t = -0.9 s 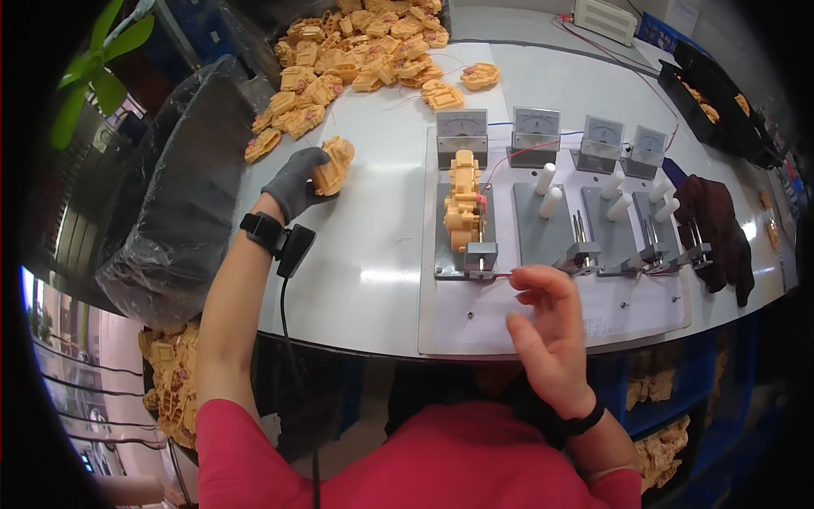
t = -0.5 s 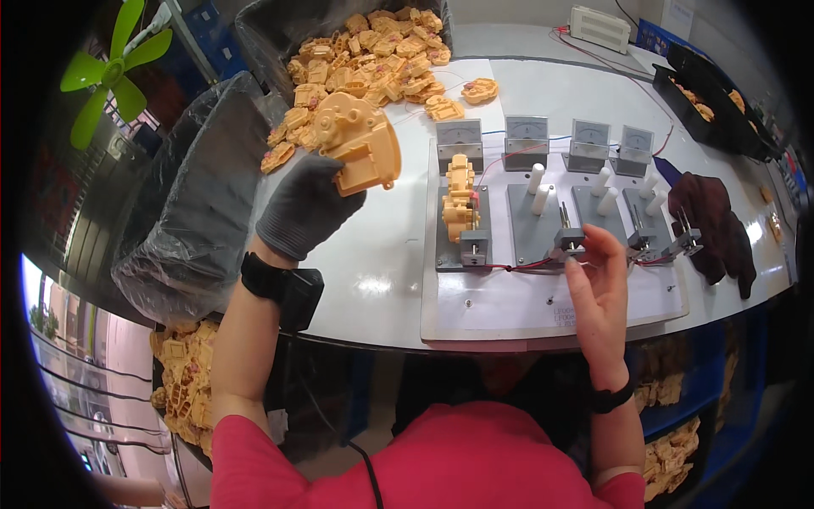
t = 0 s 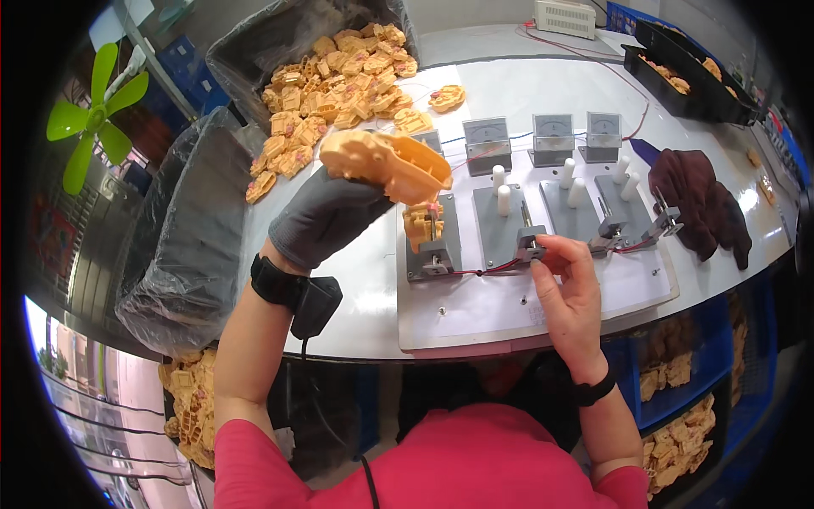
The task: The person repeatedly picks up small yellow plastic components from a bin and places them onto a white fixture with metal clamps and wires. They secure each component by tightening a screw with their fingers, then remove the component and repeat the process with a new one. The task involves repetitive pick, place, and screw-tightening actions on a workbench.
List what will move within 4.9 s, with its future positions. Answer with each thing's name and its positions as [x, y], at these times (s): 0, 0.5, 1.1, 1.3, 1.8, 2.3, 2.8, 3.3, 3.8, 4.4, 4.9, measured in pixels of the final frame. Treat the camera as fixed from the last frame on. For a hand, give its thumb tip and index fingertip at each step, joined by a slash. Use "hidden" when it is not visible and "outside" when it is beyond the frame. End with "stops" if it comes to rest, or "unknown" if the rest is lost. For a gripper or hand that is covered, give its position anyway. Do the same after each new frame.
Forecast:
yellow plastic gearbox component: [385, 163] [408, 149] [448, 143] [458, 148] [497, 192] [507, 197] stops
yellow plastic gearbox component: [412, 122] [412, 122] [412, 122] [412, 122] [412, 122] [412, 122] [412, 122] [403, 138] [327, 211] [322, 183] [448, 133]
metal sliding clamp pin: [532, 251] [532, 253] [535, 270] [534, 271] [538, 271] [535, 250] stops
left hand: [370, 188]/[388, 152] [402, 171]/[399, 127] [440, 161]/[442, 123] [448, 154]/[464, 131] [472, 189]/[515, 178] [463, 192]/[530, 140] [349, 179]/[353, 141] [399, 163]/[398, 132] [330, 233]/[316, 204] [278, 171]/[314, 172] [405, 123]/[441, 142]
right hand: [534, 271]/[541, 240] [529, 273]/[536, 242] [521, 286]/[532, 267] [518, 287]/[528, 265] [518, 288]/[531, 266] [541, 266]/[561, 235] [546, 283]/[562, 246] [552, 298]/[571, 257] [553, 273]/[566, 239] [627, 252]/[639, 224] [604, 250]/[614, 226]

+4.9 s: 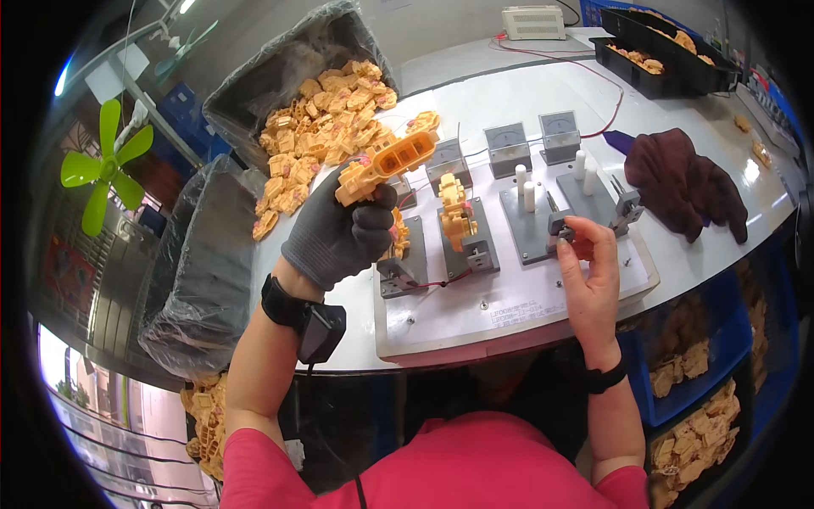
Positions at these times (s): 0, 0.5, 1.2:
yellow plastic gearbox component: [385, 165] [408, 147] [514, 155]
left hand: [355, 162]/[385, 173] [372, 150]/[403, 156] [523, 144]/[493, 128]
right hand: [562, 248]/[568, 223] [562, 245]/[566, 233] [554, 251]/[559, 238]

